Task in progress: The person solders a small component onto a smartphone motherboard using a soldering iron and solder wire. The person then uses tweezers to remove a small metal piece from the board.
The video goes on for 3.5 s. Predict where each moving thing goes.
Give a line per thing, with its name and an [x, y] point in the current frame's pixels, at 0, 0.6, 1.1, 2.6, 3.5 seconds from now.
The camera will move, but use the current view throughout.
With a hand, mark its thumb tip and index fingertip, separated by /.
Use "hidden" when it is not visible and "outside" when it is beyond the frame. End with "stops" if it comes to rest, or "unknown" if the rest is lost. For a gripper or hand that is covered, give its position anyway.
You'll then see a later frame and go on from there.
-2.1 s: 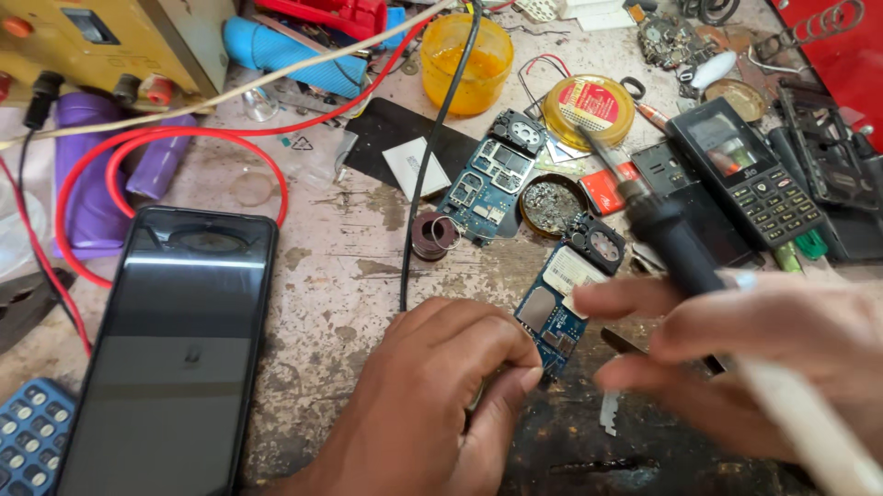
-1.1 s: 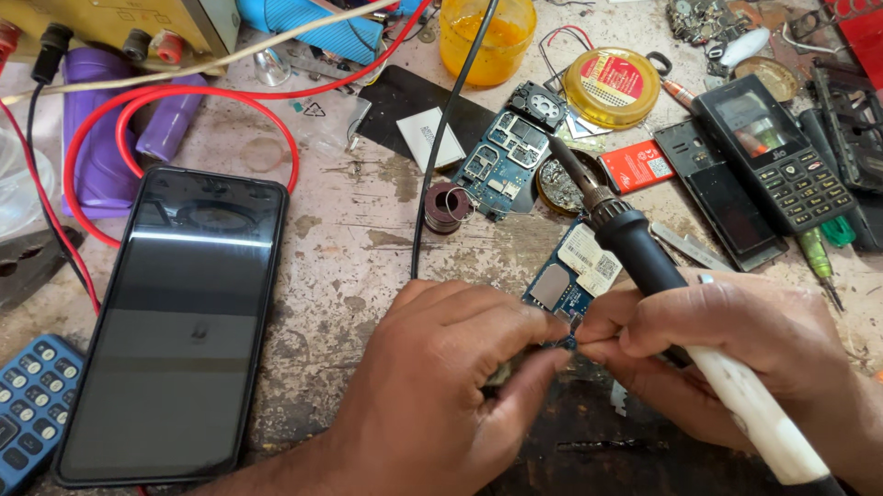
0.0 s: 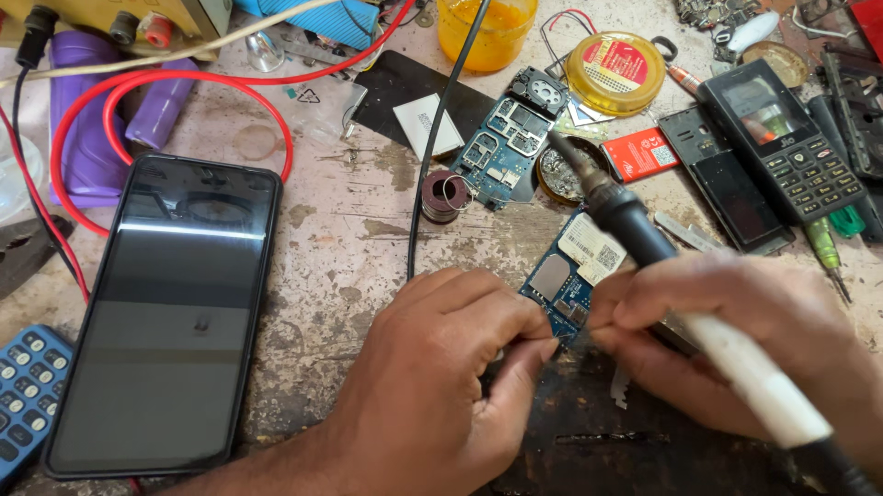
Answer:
soldering iron with black and white handle: [648, 248] [835, 155] [821, 244] [701, 124] [631, 250]
left hand: [536, 360]/[532, 345] [529, 366]/[521, 347] [526, 386]/[535, 355] [531, 360]/[524, 347] [553, 380]/[544, 332]
right hand: [615, 338]/[625, 275] [799, 169]/[811, 150] [823, 213]/[823, 214] [753, 106]/[752, 98] [598, 356]/[600, 294]

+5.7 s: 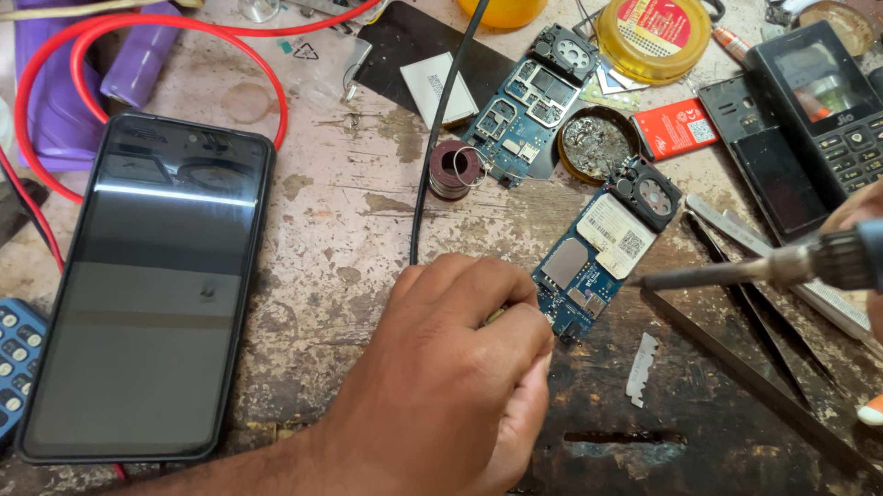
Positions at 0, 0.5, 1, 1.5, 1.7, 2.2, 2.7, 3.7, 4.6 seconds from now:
soldering iron with black and white handle: hidden [828, 151] [738, 125] [729, 122] [829, 186] [790, 292] [769, 301] [760, 304] [732, 269]
left hand: [534, 373]/[539, 348] [528, 377]/[527, 355] [526, 368]/[528, 353] [525, 370]/[528, 356] [529, 370]/[530, 353] [528, 372]/[523, 358] stops

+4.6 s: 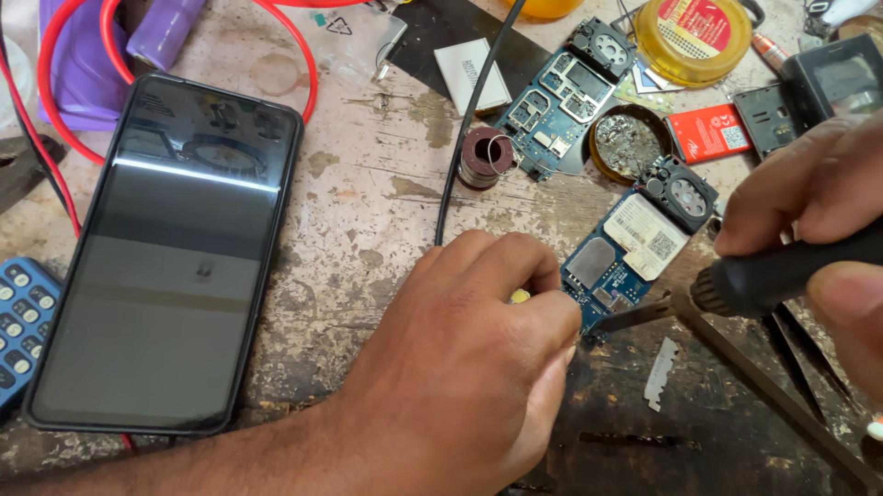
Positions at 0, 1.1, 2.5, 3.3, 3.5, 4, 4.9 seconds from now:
soldering iron with black and white handle: [773, 276] [762, 285] [747, 287] [749, 289] [745, 292] [745, 294] [755, 291]
right hand: [801, 255]/[807, 205] [786, 269]/[790, 223] [784, 271]/[783, 228] [780, 274]/[784, 227] [774, 278]/[779, 233] [775, 281]/[783, 234] [784, 279]/[790, 232]

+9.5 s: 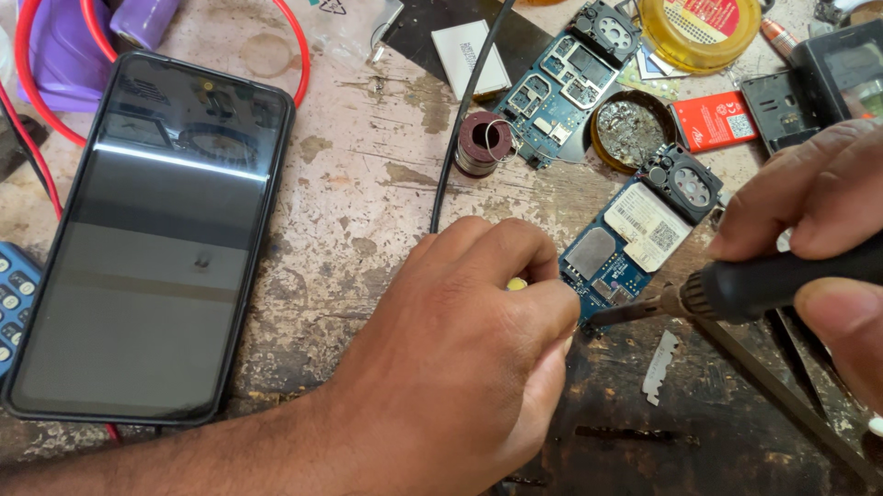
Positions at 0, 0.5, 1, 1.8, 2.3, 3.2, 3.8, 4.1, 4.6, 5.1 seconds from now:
soldering iron with black and white handle: [759, 284] [759, 283] [759, 284] [759, 289] [755, 275] [757, 271] [761, 271] [782, 266] [796, 92] [770, 80]
right hand: [795, 276]/[796, 228] [802, 271]/[805, 229] [799, 270]/[805, 226] [794, 279]/[796, 234] [786, 256]/[790, 213] [788, 253]/[794, 201] [795, 254]/[802, 211] [824, 245]/[825, 203] [878, 87]/[857, 68] [835, 83]/[820, 70]

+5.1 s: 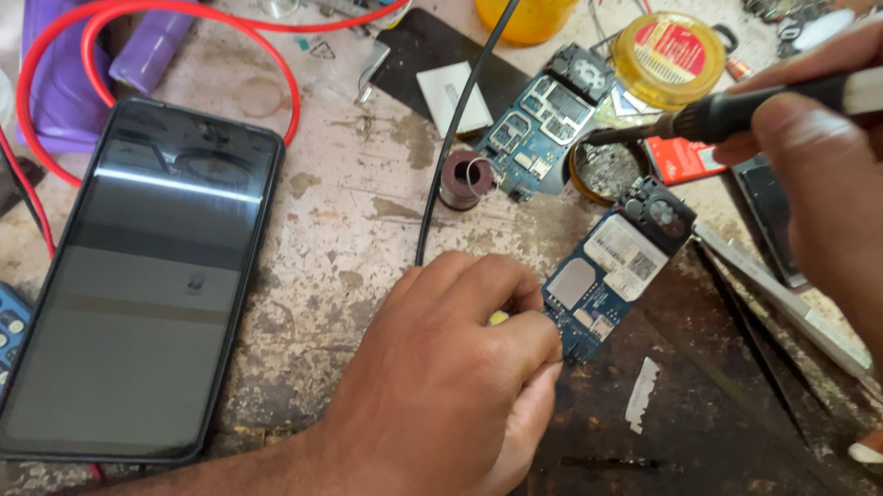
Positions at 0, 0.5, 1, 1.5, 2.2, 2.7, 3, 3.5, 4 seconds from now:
soldering iron with black and white handle: [728, 114] [789, 294] [754, 309] [739, 312] [735, 313] stops
right hand: [786, 118]/[772, 106] [772, 241]/[754, 225] [778, 310]/[786, 257] [767, 311]/[778, 255] [766, 310]/[777, 261] [765, 310]/[777, 260] [759, 305]/[771, 253] [762, 306]/[773, 259] [765, 308]/[776, 258]

